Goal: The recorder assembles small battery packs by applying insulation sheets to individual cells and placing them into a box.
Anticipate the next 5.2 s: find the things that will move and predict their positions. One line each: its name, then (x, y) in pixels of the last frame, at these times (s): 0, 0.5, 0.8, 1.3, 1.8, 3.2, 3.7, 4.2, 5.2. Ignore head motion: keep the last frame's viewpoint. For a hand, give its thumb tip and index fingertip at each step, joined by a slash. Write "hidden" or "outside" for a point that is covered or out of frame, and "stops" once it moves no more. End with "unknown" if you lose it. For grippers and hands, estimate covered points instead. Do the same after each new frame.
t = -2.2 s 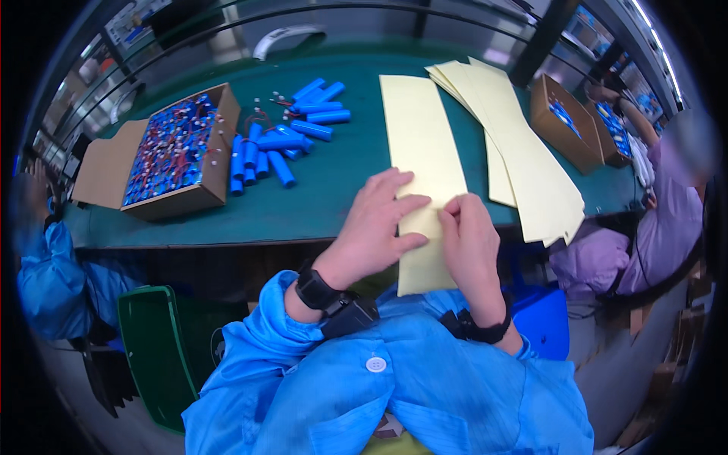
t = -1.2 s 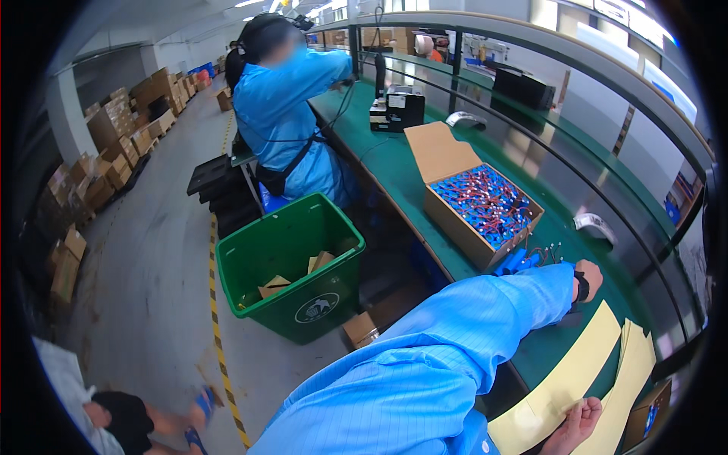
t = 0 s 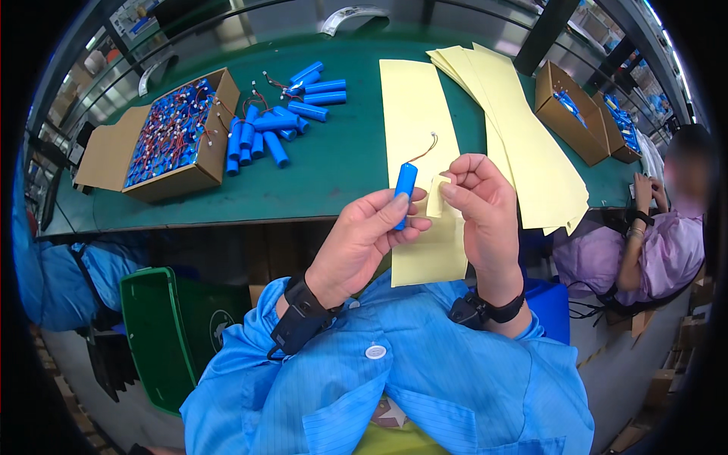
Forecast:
blue battery cell: (404, 193) (405, 200) (404, 194) (436, 210) (594, 103) hidden hidden hidden hidden
blue battery cell: (325, 86) (325, 86) (325, 86) (325, 86) (325, 86) (406, 155) (411, 175) (407, 184) (443, 220)
small yellow insulation sticker: (437, 196) (419, 199) (414, 195) (440, 204) hidden hidden hidden hidden hidden
small yellow insulation sticker: hidden hidden hidden hidden hidden (432, 210) (447, 179) (430, 190) (449, 213)
left hand: (396, 192)/(418, 194) (396, 195)/(421, 190) (408, 203)/(424, 195) (436, 216)/(455, 216) (337, 87)/(335, 79) (404, 157)/(410, 160) (404, 168)/(428, 176) (401, 171)/(434, 178) (443, 221)/(465, 242)
right hand: (446, 185)/(454, 167) (428, 188)/(437, 172) (419, 191)/(433, 172) (454, 184)/(413, 189) (592, 105)/(594, 95) (442, 211)/(449, 210) (473, 163)/(454, 166) (449, 168)/(433, 174) (448, 200)/(403, 195)

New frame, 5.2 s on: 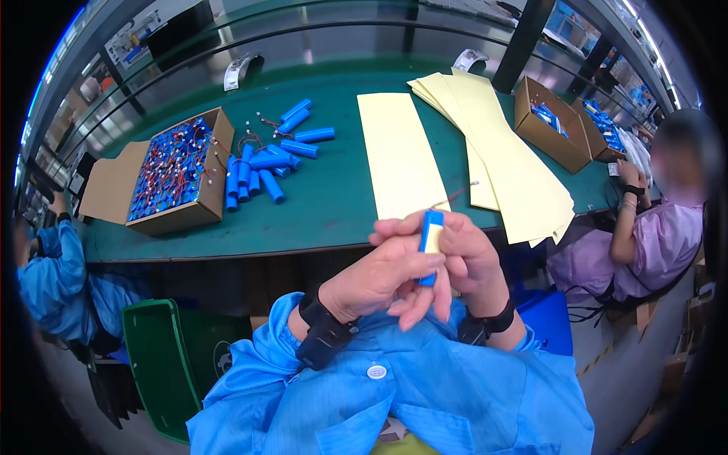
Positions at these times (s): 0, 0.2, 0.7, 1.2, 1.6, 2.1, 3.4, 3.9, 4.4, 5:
blue battery cell: (430, 247) (470, 227) hidden hidden hidden hidden hidden hidden hidden hidden
blue battery cell: (315, 135) (315, 135) (325, 129) (286, 115) (381, 180) (388, 190) (450, 196) (488, 209) hidden hidden
blue battery cell: (296, 109) (296, 109) (296, 109) (296, 109) (296, 109) (296, 109) (296, 109) (296, 109) (296, 109) (325, 125)
small yellow insulation sticker: (433, 240) (467, 236) hidden hidden hidden hidden hidden hidden hidden hidden
small yellow insulation sticker: hidden hidden hidden hidden hidden (421, 208) hidden (486, 207) hidden hidden
left hand: (428, 248)/(451, 265) (447, 256)/(481, 283) (319, 134)/(317, 128) (267, 112)/(273, 120) (379, 180)/(388, 185) (378, 190)/(396, 188) (452, 209)/(457, 203) (469, 241)/(465, 239) (422, 258)/(416, 244) (301, 111)/(291, 106)
right hand: (431, 229)/(391, 227) (484, 215)/(439, 207) (554, 120)/(554, 109) (418, 238)/(431, 230) (400, 232)/(408, 230) (438, 198)/(436, 197) (456, 200)/(435, 184) (503, 205)/(469, 167) (563, 97)/(564, 83) (523, 123)/(518, 113)

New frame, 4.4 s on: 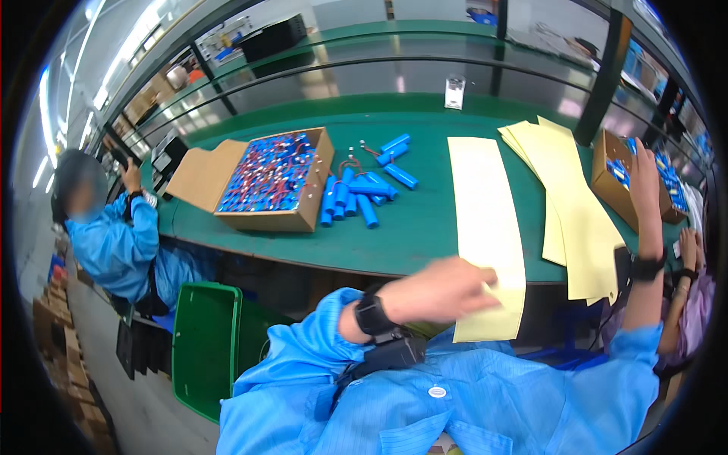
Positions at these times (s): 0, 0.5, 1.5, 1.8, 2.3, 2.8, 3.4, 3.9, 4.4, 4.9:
blue battery cell: (395, 142) (422, 162) (487, 215) (489, 217) (485, 214) (492, 231) (492, 232) (491, 232) (512, 258) (616, 202)
small yellow insulation sticker: hidden hidden hidden hidden (531, 257) (502, 237) (499, 239) (498, 239) (513, 259) (614, 205)
left hand: (490, 298)/(486, 285) (401, 143)/(391, 136) (477, 217)/(488, 224) (490, 219)/(490, 228) (482, 216)/(486, 226) (483, 220)/(504, 235) (485, 227)/(505, 232) (498, 242)/(503, 240) (511, 267)/(524, 264) (503, 301)/(512, 292)
right hand: (635, 157)/(637, 141) (598, 182)/(594, 172) (515, 251)/(523, 246) (520, 248)/(526, 247) (540, 257)/(541, 257) (514, 228)/(517, 229) (509, 230)/(512, 233) (507, 235)/(514, 232) (518, 253)/(489, 242) (622, 195)/(612, 187)

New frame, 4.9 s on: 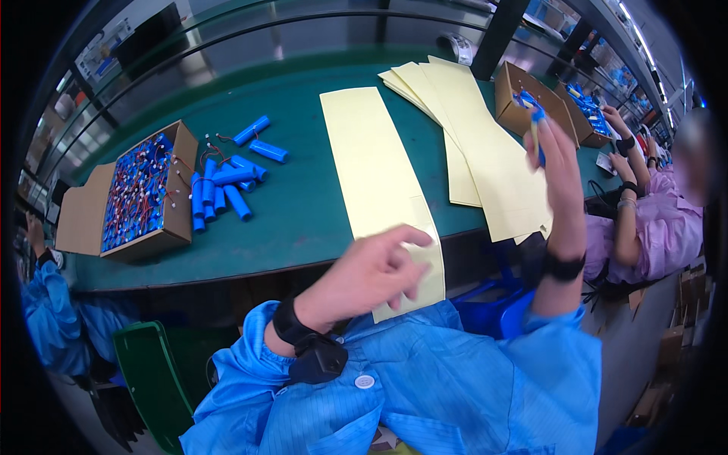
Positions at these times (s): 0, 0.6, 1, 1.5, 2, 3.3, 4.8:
blue battery cell: (268, 150) (268, 150) (268, 150) (268, 150) (268, 150) (380, 199) (457, 191)
small yellow insulation sticker: hidden hidden hidden hidden (411, 209) (396, 201) (457, 187)
left hand: (423, 269)/(431, 254) (399, 243)/(394, 204) (406, 245)/(394, 200) (405, 244)/(394, 201) (404, 246)/(391, 202) (379, 208)/(396, 197) (414, 235)/(420, 229)
right hand: (544, 126)/(530, 118) (427, 207)/(432, 201) (422, 199)/(429, 204) (418, 204)/(427, 206) (438, 200)/(438, 203) (412, 184)/(398, 190) (481, 170)/(462, 156)

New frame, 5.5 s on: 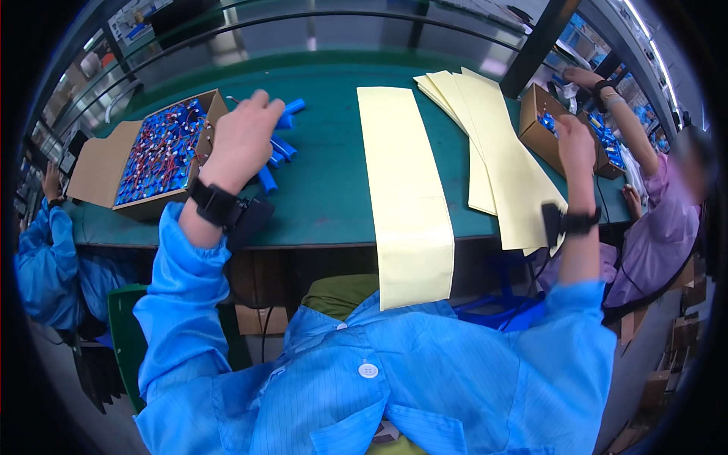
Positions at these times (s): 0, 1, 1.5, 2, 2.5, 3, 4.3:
blue battery cell: hidden (385, 166) (379, 166) (395, 179) (398, 192) (400, 196) hidden
small yellow insulation sticker: hidden (430, 206) (412, 209) (446, 208) (414, 196) (410, 194) hidden
left hand: (268, 128)/(275, 114) (395, 171)/(390, 168) (382, 164)/(386, 170) (389, 181)/(404, 178) (394, 186)/(415, 184) (406, 194)/(420, 188) (298, 99)/(293, 98)
right hand: (557, 129)/(561, 125) (440, 207)/(444, 205) (428, 207)/(434, 208) (457, 197)/(448, 204) (426, 189)/(421, 197) (419, 192)/(419, 193) (566, 133)/(565, 128)

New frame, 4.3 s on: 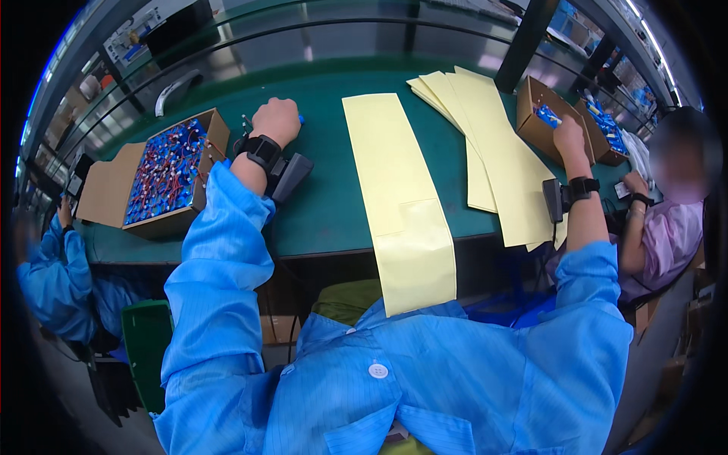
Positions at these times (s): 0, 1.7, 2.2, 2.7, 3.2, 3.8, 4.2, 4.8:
blue battery cell: (296, 119) (360, 177) (378, 194) (379, 196) (425, 231) (571, 113) hidden hidden
blue battery cell: (277, 161) (277, 161) (277, 161) (277, 161) (277, 161) (285, 145) (290, 136) (356, 201)
small yellow insulation sticker: hidden (429, 198) (394, 192) (391, 193) (432, 225) hidden hidden hidden
left hand: (290, 116)/(285, 116) (352, 170)/(370, 182) (368, 183)/(396, 182) (389, 196)/(399, 193) (421, 227)/(438, 231) (290, 152)/(275, 158) (293, 144)/(275, 145) (363, 196)/(354, 198)
right hand: (559, 122)/(557, 118) (444, 179)/(428, 183) (409, 174)/(401, 174) (402, 180)/(405, 181) (445, 212)/(396, 201) (571, 119)/(572, 113) (557, 109)/(561, 102) (390, 214)/(401, 215)

